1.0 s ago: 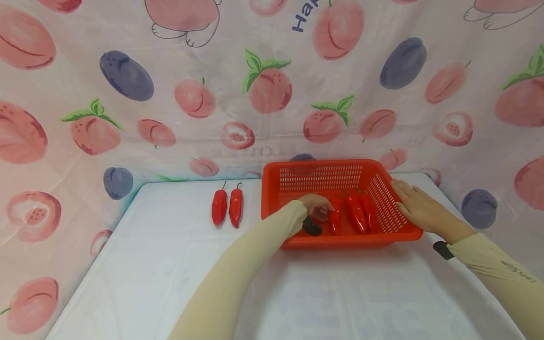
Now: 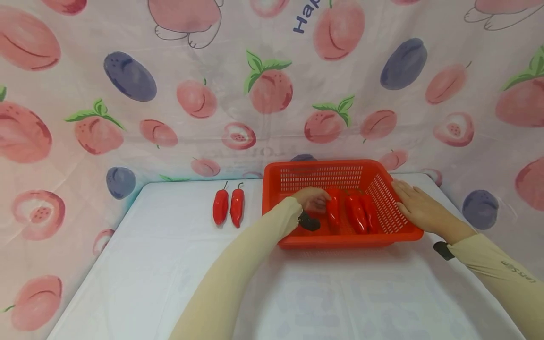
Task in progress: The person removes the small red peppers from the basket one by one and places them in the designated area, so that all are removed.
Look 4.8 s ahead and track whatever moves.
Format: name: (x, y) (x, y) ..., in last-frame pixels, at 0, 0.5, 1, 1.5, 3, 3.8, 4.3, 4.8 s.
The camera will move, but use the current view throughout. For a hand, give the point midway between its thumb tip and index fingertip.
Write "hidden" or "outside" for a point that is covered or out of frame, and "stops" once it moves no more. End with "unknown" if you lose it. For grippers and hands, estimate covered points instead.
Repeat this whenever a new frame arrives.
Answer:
small red pepper: (333, 208) (334, 195) (328, 185) (310, 190) (210, 193) (198, 206) stops
left hand: (332, 199) (333, 188) (327, 180) (305, 181) (209, 187) (196, 202) stops

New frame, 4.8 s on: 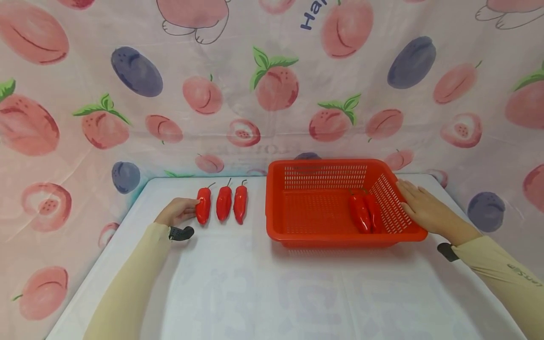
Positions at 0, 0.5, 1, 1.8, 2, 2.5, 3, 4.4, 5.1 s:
left hand: (202, 202) (202, 202) (202, 202) (201, 202) (201, 202) (199, 202) (194, 196) (259, 165) (314, 169)

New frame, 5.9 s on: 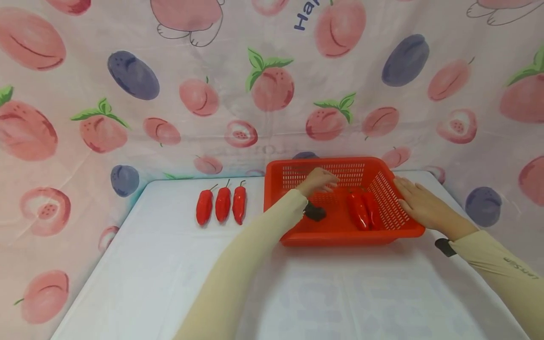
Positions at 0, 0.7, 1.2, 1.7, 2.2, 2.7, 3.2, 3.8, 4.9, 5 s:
left hand: (339, 181) (352, 196) (351, 200) (351, 202) (355, 204) (357, 206) (356, 204) (357, 204) (354, 202) (354, 200)

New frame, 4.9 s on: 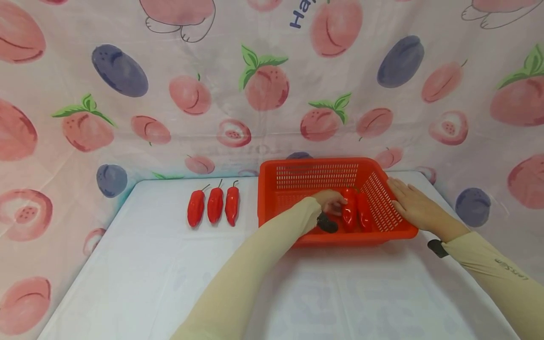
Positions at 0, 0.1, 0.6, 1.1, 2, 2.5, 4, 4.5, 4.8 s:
small red pepper: (348, 209) (348, 207) (348, 192) (348, 180) (319, 173) (299, 175) (193, 188) (175, 195) (171, 198)
left hand: (347, 202) (347, 200) (347, 187) (344, 172) (315, 166) (294, 168) (190, 180) (172, 188) (168, 192)

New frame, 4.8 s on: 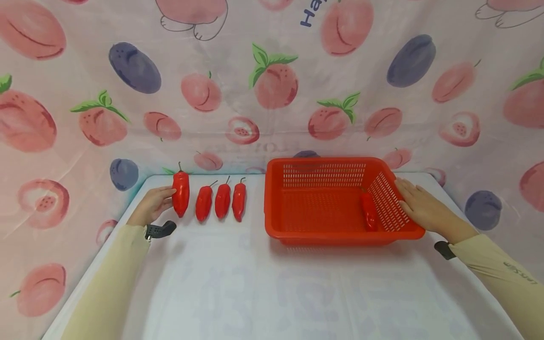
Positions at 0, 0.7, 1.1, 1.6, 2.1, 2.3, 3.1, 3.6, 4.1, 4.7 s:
small red pepper: (180, 193) (182, 200) (184, 201) (185, 202) (184, 203) (184, 203) (186, 203) stops
left hand: (177, 187) (178, 195) (180, 197) (179, 200) (178, 200) (177, 200) (181, 200) (183, 200) (181, 200) (173, 192)

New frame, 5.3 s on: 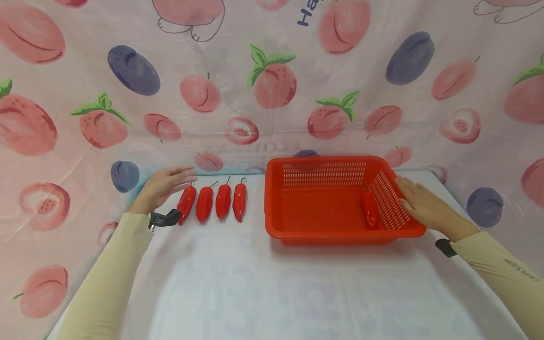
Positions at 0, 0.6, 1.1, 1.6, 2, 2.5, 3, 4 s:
left hand: (194, 170) (255, 162) (303, 166) (337, 173) (350, 176) (357, 184) (366, 200) (374, 207)

